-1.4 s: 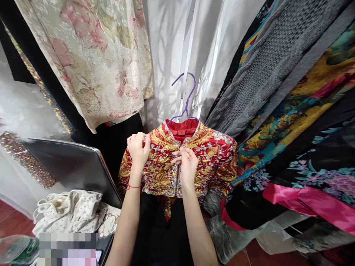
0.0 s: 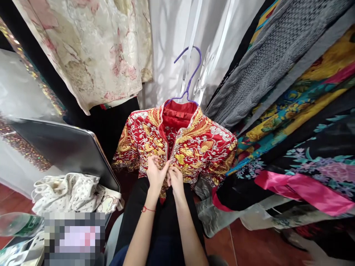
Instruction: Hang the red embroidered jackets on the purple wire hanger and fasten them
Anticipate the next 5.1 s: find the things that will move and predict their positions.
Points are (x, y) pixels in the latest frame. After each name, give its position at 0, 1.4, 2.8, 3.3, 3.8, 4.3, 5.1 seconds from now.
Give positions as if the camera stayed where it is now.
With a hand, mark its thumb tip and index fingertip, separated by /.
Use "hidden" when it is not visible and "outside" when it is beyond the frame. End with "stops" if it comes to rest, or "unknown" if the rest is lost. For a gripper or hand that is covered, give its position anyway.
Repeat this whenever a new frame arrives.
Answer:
red and gold embroidered jacket: (175, 146) (175, 151) (192, 149) (197, 154) (202, 156) (207, 162) (205, 220)
left hand: (168, 161)/(158, 159) (142, 171)/(139, 178) (133, 111)/(132, 103) (131, 113)/(128, 119) (140, 115)/(141, 111) (141, 126)/(138, 113) (220, 225)/(211, 215)
right hand: (167, 168)/(168, 172) (158, 186)/(160, 191) (192, 115)/(197, 109) (196, 118)/(201, 119) (215, 125)/(212, 132) (232, 135)/(226, 140) (217, 221)/(211, 220)

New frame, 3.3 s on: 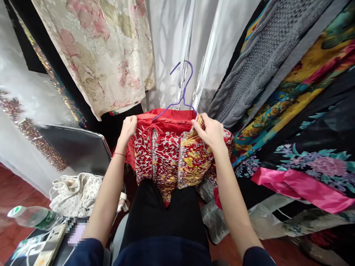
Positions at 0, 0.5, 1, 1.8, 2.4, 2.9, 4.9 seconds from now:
red and gold embroidered jacket: (195, 154) (199, 155) (204, 160) (199, 210) (197, 221) outside (173, 193)
left hand: (135, 117)/(133, 123) (143, 118)/(144, 115) (143, 129)/(141, 117) (211, 214)/(205, 206) (189, 209)/(191, 210) outside unknown
right hand: (192, 120)/(198, 121) (210, 126)/(209, 133) (224, 135)/(222, 140) (208, 210)/(204, 210) (203, 220)/(192, 225) unknown

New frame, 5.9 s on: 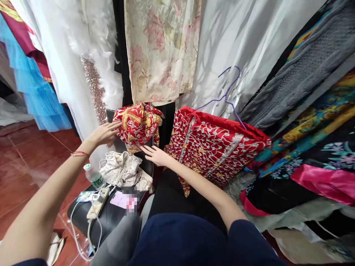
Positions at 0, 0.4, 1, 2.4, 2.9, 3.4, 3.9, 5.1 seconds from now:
red and gold embroidered jacket: (138, 124) (138, 127) (133, 124) (138, 130) (132, 124) (130, 124) (134, 128) (134, 128)
left hand: (115, 132)/(120, 134) (146, 118)/(141, 112) (130, 114)/(137, 108) unknown
right hand: (151, 157)/(145, 155) (160, 159)/(158, 156) (170, 146)/(168, 145) (166, 138)/(162, 132) (151, 126)/(149, 116) (169, 124)/(165, 122) (186, 129)/(185, 131) (196, 158)/(192, 164)

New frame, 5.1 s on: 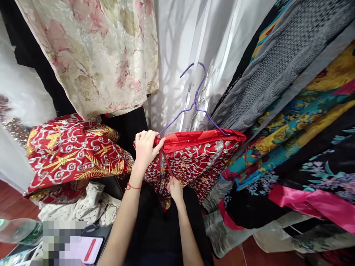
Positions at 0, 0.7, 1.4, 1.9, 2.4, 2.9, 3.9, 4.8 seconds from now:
red embroidered skirt with drawstring: (189, 161) (189, 162) (187, 159) (188, 159) (192, 159) (192, 158) (193, 155) (186, 159)
left hand: (162, 138)/(159, 139) (161, 144)/(159, 138) (155, 140)/(158, 137) (150, 147)/(158, 138) (163, 139)/(158, 140) (161, 135)/(159, 139) (158, 143)/(161, 141) (148, 143)/(156, 137)
right hand: (171, 176)/(167, 182) (165, 159)/(167, 154) (215, 165)/(204, 180) (261, 183)/(251, 181) (162, 148)/(163, 152) (161, 151)/(161, 160) (161, 164)/(159, 165) (192, 142)/(191, 138)

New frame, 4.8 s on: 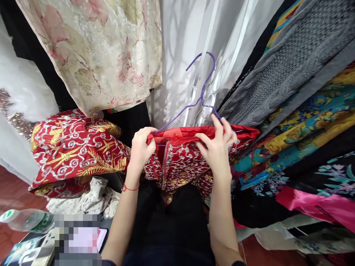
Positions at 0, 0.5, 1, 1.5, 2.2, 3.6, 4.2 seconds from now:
red embroidered skirt with drawstring: (189, 157) (184, 159) (189, 170) (191, 178) (179, 214) (163, 199) (156, 191)
left hand: (150, 140)/(158, 133) (132, 146)/(132, 141) (147, 150)/(145, 149) (158, 156)/(168, 159) (148, 160)/(154, 161) (164, 180)/(169, 174) (157, 163)/(150, 167)
right hand: (195, 139)/(195, 135) (198, 138)/(199, 138) (211, 159)/(210, 159) (217, 179)/(219, 180) (179, 214)/(178, 206) (181, 190)/(174, 177) (164, 199)/(172, 195)

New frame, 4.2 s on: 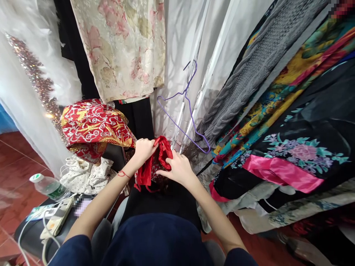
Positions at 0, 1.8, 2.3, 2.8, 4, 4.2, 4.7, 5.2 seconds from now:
red embroidered skirt with drawstring: (155, 163) (103, 99) (103, 134) (104, 137) (113, 107) (128, 132) (157, 151) (167, 160)
left hand: (157, 142)/(151, 146) (61, 98)/(67, 86) (64, 159)/(61, 151) (72, 164)/(75, 166) (98, 144)/(93, 142) (104, 136)/(104, 129) (143, 134)/(144, 136) (155, 122)/(153, 125)
right hand: (161, 166)/(167, 165) (108, 73)/(106, 59) (90, 141)/(77, 129) (88, 149)/(80, 130) unknown

